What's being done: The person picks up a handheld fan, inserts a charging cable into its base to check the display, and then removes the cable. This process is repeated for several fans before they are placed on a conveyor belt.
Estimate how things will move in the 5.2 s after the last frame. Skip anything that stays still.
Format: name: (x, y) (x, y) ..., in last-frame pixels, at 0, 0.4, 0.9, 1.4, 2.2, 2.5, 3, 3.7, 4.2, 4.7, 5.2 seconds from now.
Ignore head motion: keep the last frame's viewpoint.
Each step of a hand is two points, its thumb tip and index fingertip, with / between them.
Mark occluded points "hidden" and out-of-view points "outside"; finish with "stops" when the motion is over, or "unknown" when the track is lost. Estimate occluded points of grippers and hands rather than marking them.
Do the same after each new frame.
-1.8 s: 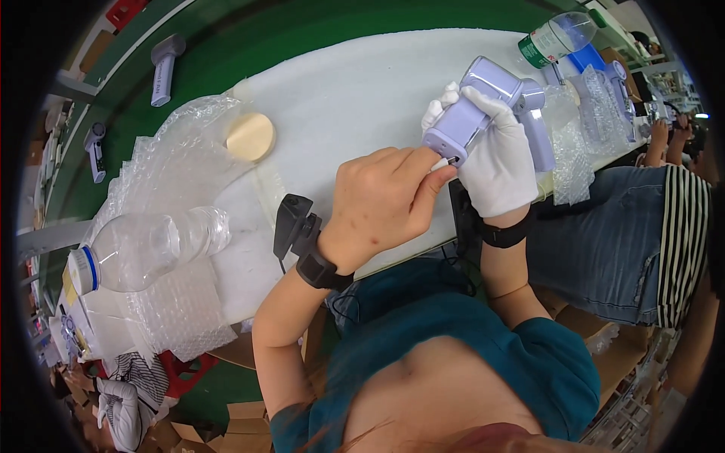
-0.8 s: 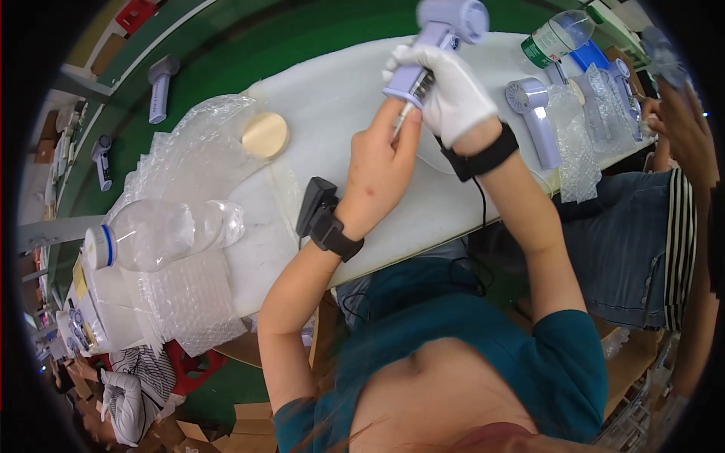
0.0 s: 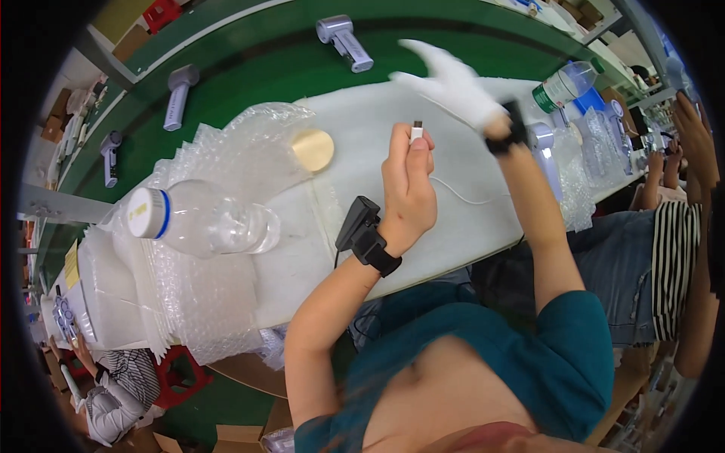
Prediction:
white charging cable: (417, 133) (429, 140) (407, 144) (384, 125) (374, 118) (371, 117) (383, 114) (386, 120) (378, 114) (400, 127) (465, 203)
lavender handheld fan: (546, 153) (538, 145) (485, 153) (470, 166) (455, 182) (451, 186) (455, 181) (458, 174) (450, 176) (477, 147) (505, 149)
left hand: (415, 139)/(427, 151) (435, 149)/(437, 160) (473, 173)/(430, 139) (421, 132)/(403, 132) (373, 123)/(401, 130) (368, 121)/(398, 131) (380, 119)/(415, 126) (394, 124)/(410, 129) (370, 120)/(406, 123) (418, 133)/(413, 122) (473, 202)/(466, 191)
right hand: (401, 78)/(408, 43) (526, 167)/(546, 156) (447, 195)/(452, 178) (472, 166)/(432, 188) (451, 252)/(423, 189) (455, 267)/(414, 196) (458, 264)/(416, 192) (451, 177)/(418, 197) (466, 166)/(415, 185) (491, 150)/(442, 180) (511, 155)/(454, 136)

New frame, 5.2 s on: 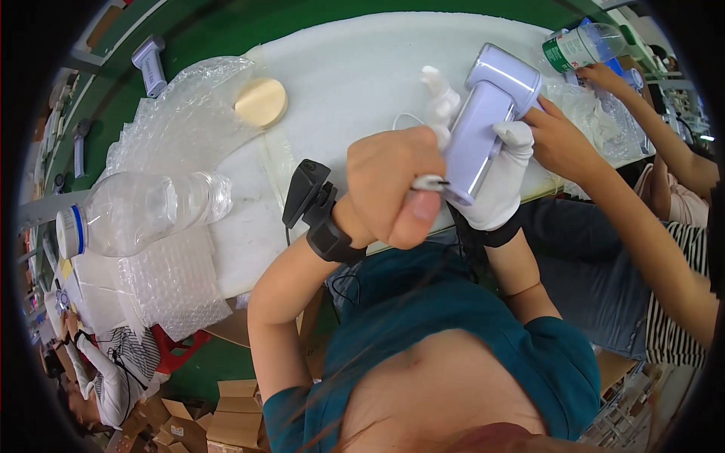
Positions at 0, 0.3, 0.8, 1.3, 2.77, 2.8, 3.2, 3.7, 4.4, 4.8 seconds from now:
white charging cable: (428, 182) (488, 199) (466, 156) (457, 135) (480, 171) (485, 165) (474, 152) (464, 144) (358, 94) (347, 84)
lavender handheld fan: (489, 119) (496, 94) (532, 99) (550, 97) outside outside outside stops
lavender handheld fan: hidden hidden (497, 61) (497, 61) (497, 61) (497, 61) (497, 61) (512, 85) (441, 166) (444, 175)
left hand: (438, 184)/(433, 163) (478, 196)/(464, 186) (465, 164)/(448, 163) (458, 143)/(439, 147) (481, 164)/(478, 156) (485, 165)/(482, 156) (485, 165)/(483, 155) (471, 157)/(468, 150) (464, 137)/(388, 97) (440, 110)/(380, 92)
right hand: (512, 115)/(430, 79) (518, 105)/(479, 76) (537, 114)/(521, 78) (504, 104)/(512, 72) outside outside outside (506, 103)/(535, 93) (442, 171)/(447, 134) (489, 137)/(414, 187)

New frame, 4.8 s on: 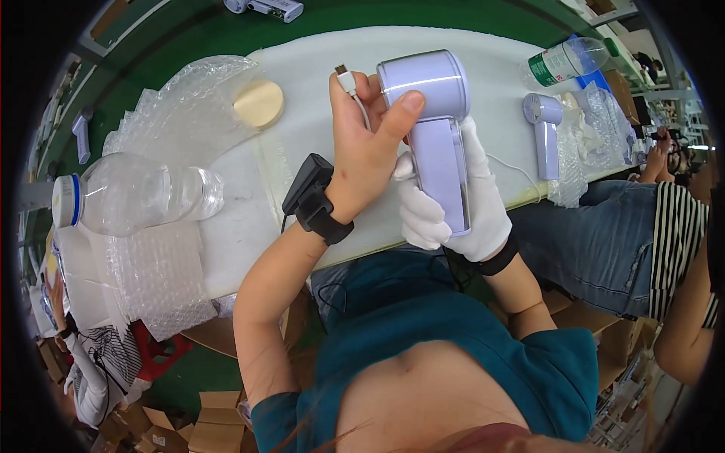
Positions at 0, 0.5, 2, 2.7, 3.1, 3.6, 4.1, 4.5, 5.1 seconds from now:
white charging cable: (346, 80) (351, 74) (380, 80) (481, 185) (478, 168) (462, 150) (451, 139) (382, 130) (372, 93)
lavender handheld fan: (434, 130) (431, 128) (439, 147) (505, 104) (527, 110) (529, 106) (519, 85) (391, 9) (308, 8)
left hand: (425, 102)/(372, 90) (375, 72)/(372, 85) (375, 74)/(414, 88) (480, 198)/(456, 193) (483, 181)/(453, 188) (469, 158)/(451, 169) (466, 145)/(459, 164) (447, 124)/(444, 157) (375, 99)/(393, 124)
right hand: (467, 127)/(403, 171) (469, 128)/(402, 173) (427, 160)/(409, 157) (535, 92)/(510, 104) (542, 110)/(533, 104) (520, 108)/(518, 99) (504, 82)/(493, 80) outside outside

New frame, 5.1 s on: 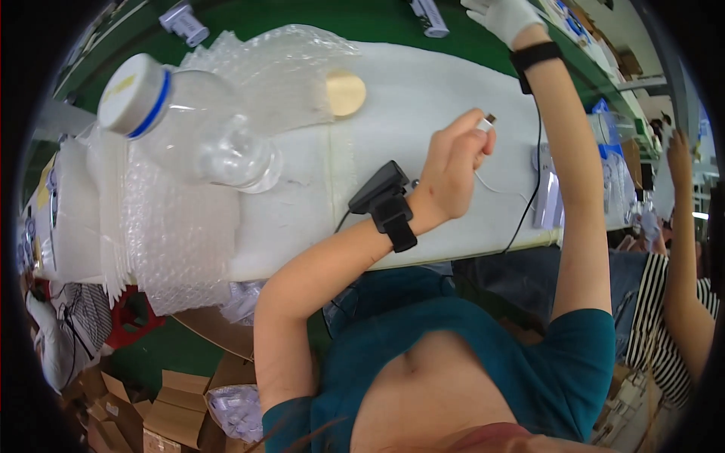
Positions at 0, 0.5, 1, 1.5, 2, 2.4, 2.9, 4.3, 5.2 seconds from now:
white charging cable: (485, 125) (521, 168) (519, 165) (509, 142) (491, 108) (473, 98) (469, 124) (517, 172) (504, 135)
lavender handheld fan: (588, 192) (585, 184) (604, 181) (570, 174) (557, 169) (529, 158) (537, 159) (570, 170) (557, 105)
left hand: (489, 132)/(491, 157) (513, 172)/(507, 189) (515, 172)/(505, 190) (520, 149)/(507, 168) (518, 124)/(503, 133) (532, 131)/(487, 118) (493, 95)/(481, 116) (521, 180)/(499, 189) (527, 140)/(519, 155)
right hand: outside (573, 190)/(587, 189) (584, 186)/(597, 194) (578, 178)/(536, 164) (572, 163)/(518, 161) (486, 166)/(511, 148) (540, 162)/(497, 161) (546, 153)/(546, 150) (517, 82)/(515, 83)

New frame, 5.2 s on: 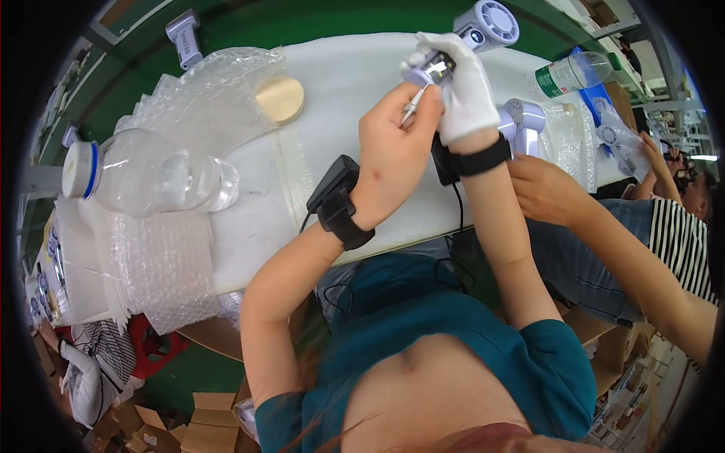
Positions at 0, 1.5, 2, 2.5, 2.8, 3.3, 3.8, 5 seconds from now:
white charging cable: (417, 99) (427, 100) (412, 96) (380, 74) (380, 70) (366, 69) (375, 66) (367, 69)
lavender handheld fan: (506, 125) (506, 125) (458, 136) (446, 142) (455, 145) (437, 148) (441, 151) (433, 149)
lavender handheld fan: (464, 45) (245, 8) stops
left hand: (442, 94)/(444, 113) (416, 105)/(427, 131) (459, 124)/(419, 112) (427, 76)/(395, 94) (424, 72)/(398, 87) (411, 62)/(392, 80) (398, 60)/(407, 81) (409, 82)/(387, 83)
right hand: (427, 39)/(428, 42) (499, 143)/(509, 119) (446, 171)/(471, 147) (466, 146)/(413, 169) (469, 151)/(421, 186) (434, 178)/(415, 150) (434, 186)/(410, 155) (444, 122)/(395, 137)

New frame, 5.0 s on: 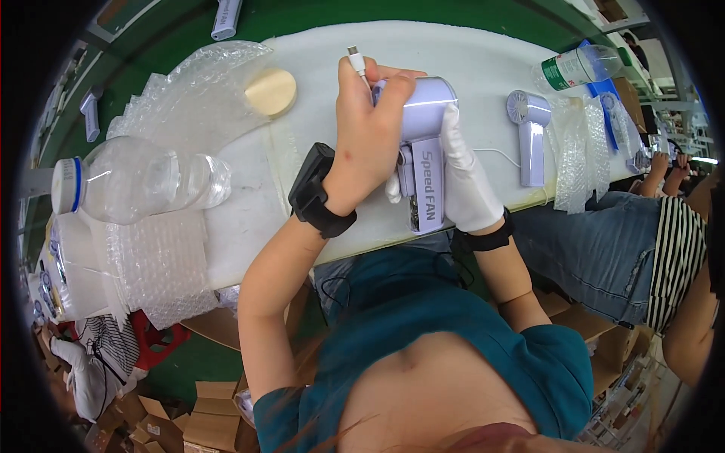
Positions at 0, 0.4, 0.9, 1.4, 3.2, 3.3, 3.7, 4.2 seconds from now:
white charging cable: (357, 61) (351, 66) (359, 60) (359, 63) (368, 47) (375, 48) (360, 49) (342, 50)
lavender handheld fan: (423, 149) (418, 149) (429, 156) (428, 154) (432, 142) (436, 141) (459, 154) (446, 148)
left hand: (402, 74)/(379, 75) (374, 68)/(394, 81) (411, 71)/(383, 74) (432, 85)/(381, 76) (353, 42)/(385, 72) (360, 45)/(390, 73) (408, 104)/(422, 98) (379, 61)/(384, 65)
right hand: (440, 117)/(389, 131) (424, 188)/(386, 144) (442, 181)/(395, 154) (433, 197)/(392, 164) (435, 188)/(391, 133) (439, 189)/(392, 130) (476, 230)/(399, 137) (466, 191)/(404, 141)

